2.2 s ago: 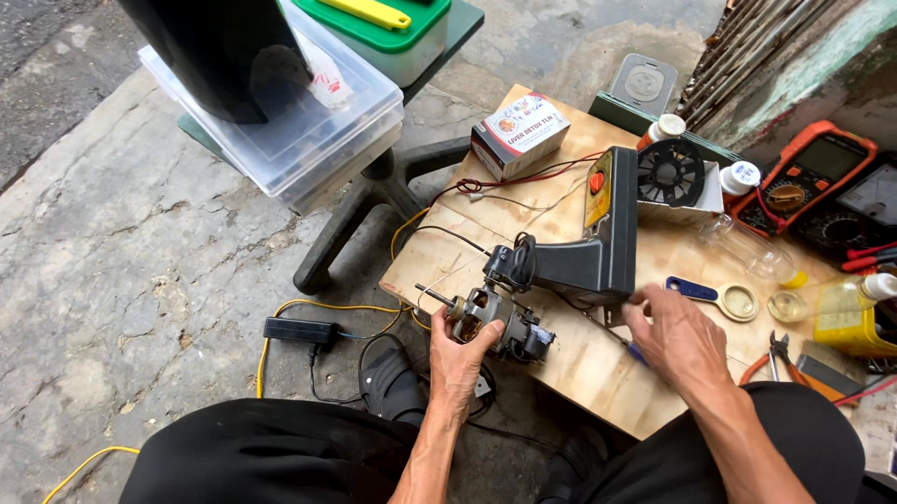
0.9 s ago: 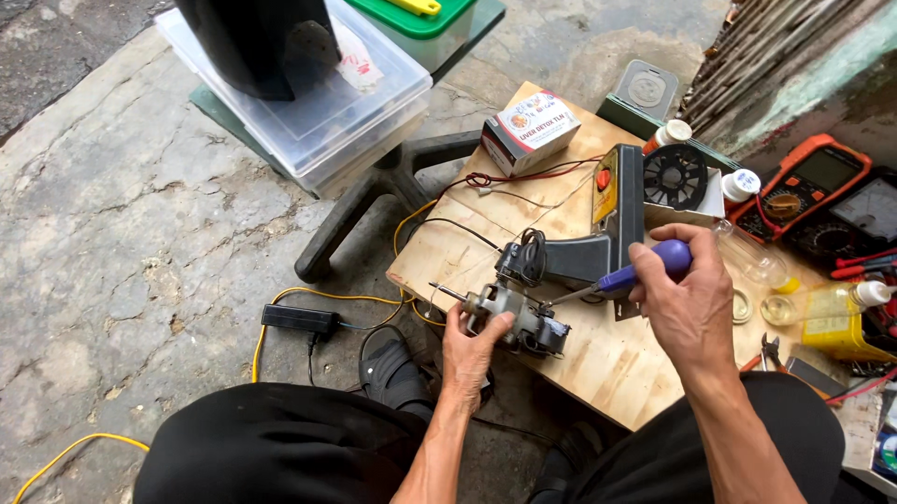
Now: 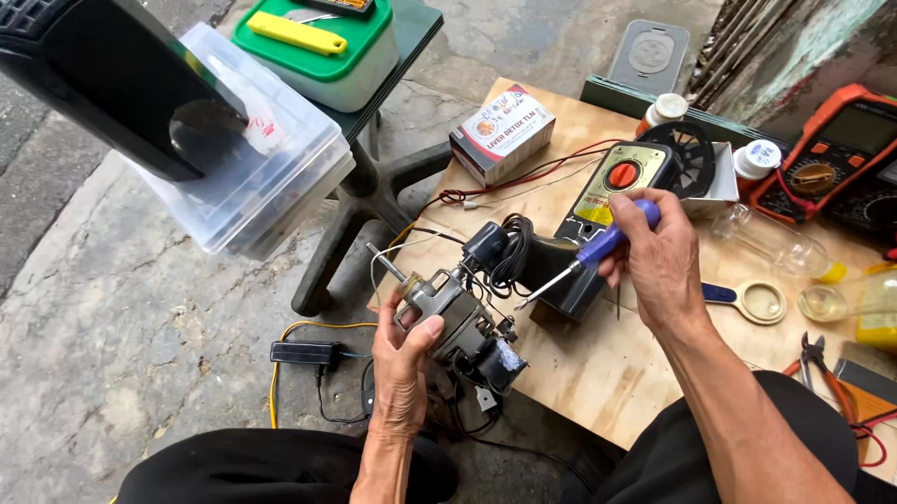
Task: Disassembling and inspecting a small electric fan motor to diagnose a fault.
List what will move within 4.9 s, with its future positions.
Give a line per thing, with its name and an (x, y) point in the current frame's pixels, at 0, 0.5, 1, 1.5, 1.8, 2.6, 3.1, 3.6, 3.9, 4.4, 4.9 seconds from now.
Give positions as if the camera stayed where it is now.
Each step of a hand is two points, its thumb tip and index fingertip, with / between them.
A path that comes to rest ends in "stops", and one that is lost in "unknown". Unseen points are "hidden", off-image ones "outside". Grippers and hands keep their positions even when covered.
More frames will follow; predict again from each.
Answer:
fan motor with attached grey control stand: (451, 316) (429, 311) (431, 312) (414, 312) (414, 302) (412, 306) (411, 302) (410, 302) (411, 301) (409, 304) (415, 320)
blue-handled screwdriver: (589, 255) (588, 296) (573, 288) (553, 303) (555, 304) (551, 305) (552, 303) (554, 304) (552, 303) (547, 301) (546, 310)
left hand: (434, 321)/(414, 282) (430, 330)/(388, 270) (418, 288)/(392, 270) (390, 283)/(392, 257) (392, 276)/(393, 256) (378, 279)/(388, 260) (378, 279)/(386, 260) (379, 277)/(390, 259) (379, 275)/(390, 258) (386, 275)/(397, 255) (395, 286)/(404, 262)
right hand: (613, 196)/(619, 197) (625, 247)/(623, 249) (611, 241)/(611, 243) (585, 256)/(589, 258) (591, 260)/(595, 261) (588, 262)/(593, 265) (590, 263)/(595, 265) (593, 264)/(596, 264) (589, 264)/(593, 263) (584, 272)/(587, 262) (571, 266)/(574, 276)

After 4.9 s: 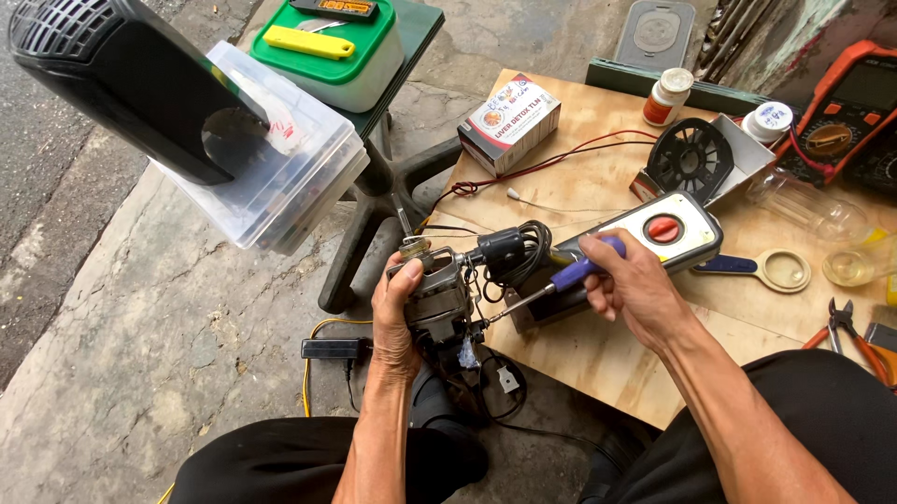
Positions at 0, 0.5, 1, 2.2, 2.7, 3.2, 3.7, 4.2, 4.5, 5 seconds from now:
blue-handled screwdriver: (561, 280) (562, 290) (564, 287) (567, 289) (560, 282) (544, 300) (552, 294) (566, 305) (565, 303) (636, 322)
right hand: (583, 236)/(587, 247) (590, 247)/(595, 272) (605, 264)/(598, 257) (603, 258)/(589, 252) (592, 278)/(588, 265) (537, 302)/(550, 302) (520, 309)/(534, 304) (503, 323)/(506, 321) (490, 322)/(504, 322) (560, 287)/(552, 275)

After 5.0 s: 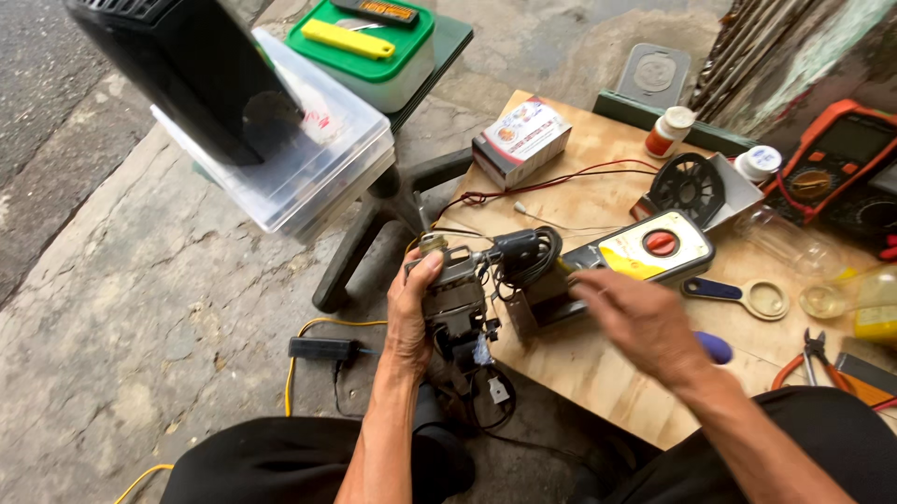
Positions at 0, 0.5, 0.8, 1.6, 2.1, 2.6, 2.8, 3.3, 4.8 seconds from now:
blue-handled screwdriver: (666, 329) hidden hidden hidden hidden (750, 330) stops
right hand: (575, 297)/(568, 286) (740, 231)/(731, 239) (728, 244)/(727, 255) (740, 243)/(734, 266) (711, 245)/(714, 240) (476, 328)/(461, 298) (473, 307)/(449, 299) (480, 289)/(459, 280) (504, 345)/(494, 319)

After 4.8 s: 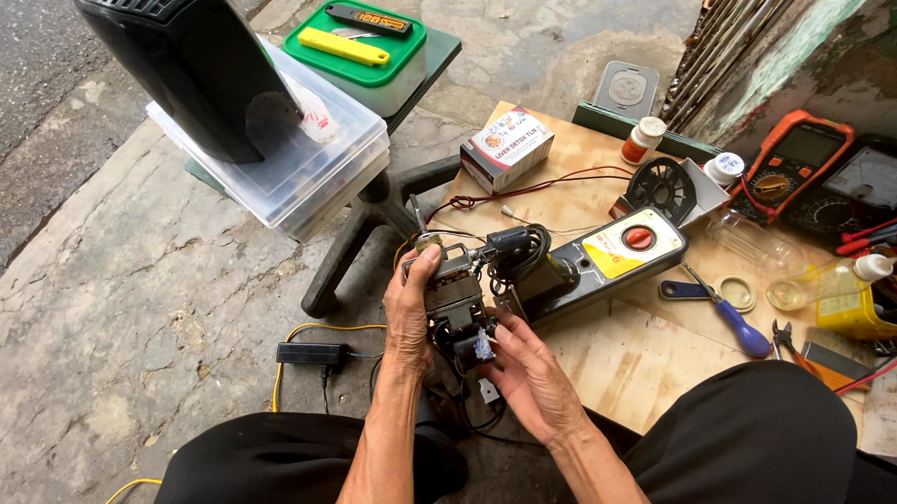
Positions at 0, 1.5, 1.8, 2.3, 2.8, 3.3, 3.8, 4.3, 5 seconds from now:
fan motor with attached grey control stand: (453, 293) (454, 296) (455, 297) (453, 297) (453, 298) (457, 306) (463, 310) (466, 313) (469, 320)
left hand: (433, 250)/(437, 249) (438, 257)/(430, 255) (440, 257)/(425, 253) (444, 255)/(437, 251) (440, 249)/(439, 253) (445, 254)/(442, 263) (448, 260)/(443, 262) (443, 265)/(433, 261) (445, 269)/(428, 247)
right hand: (500, 332)/(489, 309) (470, 279)/(451, 294) (458, 291)/(456, 309) (454, 291)/(456, 308) (462, 293)/(456, 302) (463, 301)/(457, 309) (472, 307)/(465, 310) (478, 315)/(469, 310) (486, 315)/(473, 327)

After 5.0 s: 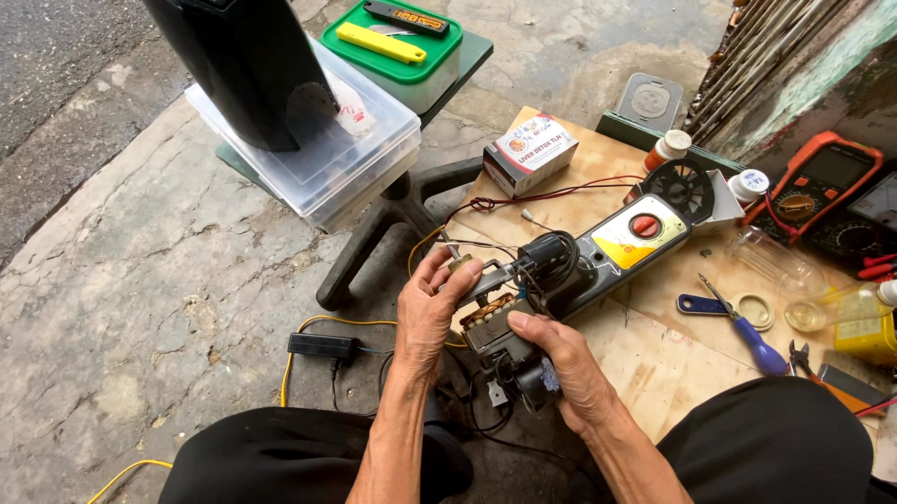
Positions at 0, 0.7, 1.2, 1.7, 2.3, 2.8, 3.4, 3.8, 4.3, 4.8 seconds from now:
left hand: (474, 266)/(454, 244) (455, 264)/(463, 266) (479, 270)/(448, 243) (486, 271)/(437, 216) (480, 268)/(448, 224) (458, 243)/(470, 257) (449, 237)/(469, 244) (451, 234)/(463, 244) (447, 230)/(461, 241) (446, 229)/(461, 239)

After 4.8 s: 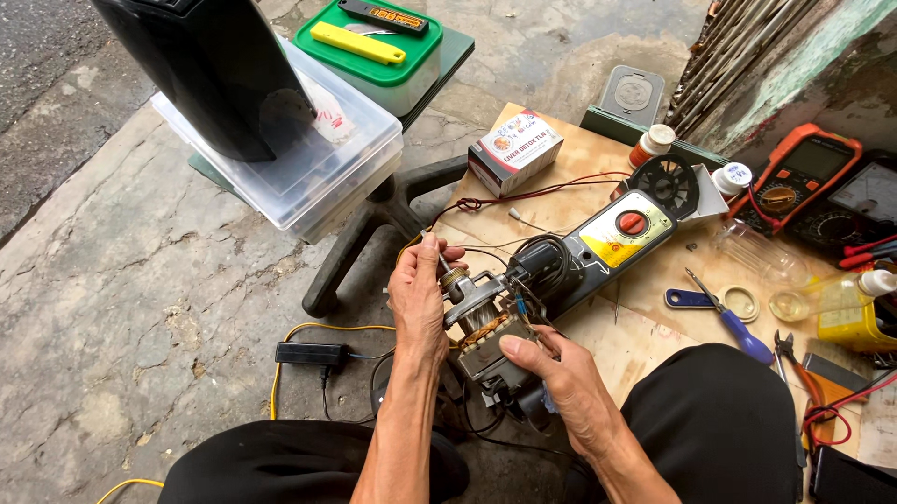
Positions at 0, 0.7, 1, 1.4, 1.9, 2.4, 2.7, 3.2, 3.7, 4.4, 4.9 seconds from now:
fan motor with attached grey control stand: (486, 337) (491, 343) (492, 339) (495, 344) (498, 347) (496, 342) (495, 330) (481, 317) (470, 302) (474, 309) (483, 311)
left hand: (430, 238)/(446, 247) (435, 244)/(449, 253) (437, 246)/(454, 259) (443, 255)/(459, 269) (446, 265)/(469, 264) (447, 268)/(444, 245) (451, 270)/(491, 276) (459, 269)/(462, 259) (469, 267)/(429, 259) (474, 278)/(429, 266) (464, 287)/(451, 270)
right hand: (508, 339)/(497, 334) (512, 349)/(499, 335) (515, 340)/(502, 336) (515, 348)/(506, 332) (519, 345)/(501, 347) (515, 336)/(501, 340) (509, 316)/(493, 330) (477, 299)/(480, 314) (483, 276)/(462, 277) (615, 296)/(600, 299) (721, 295)/(718, 284)

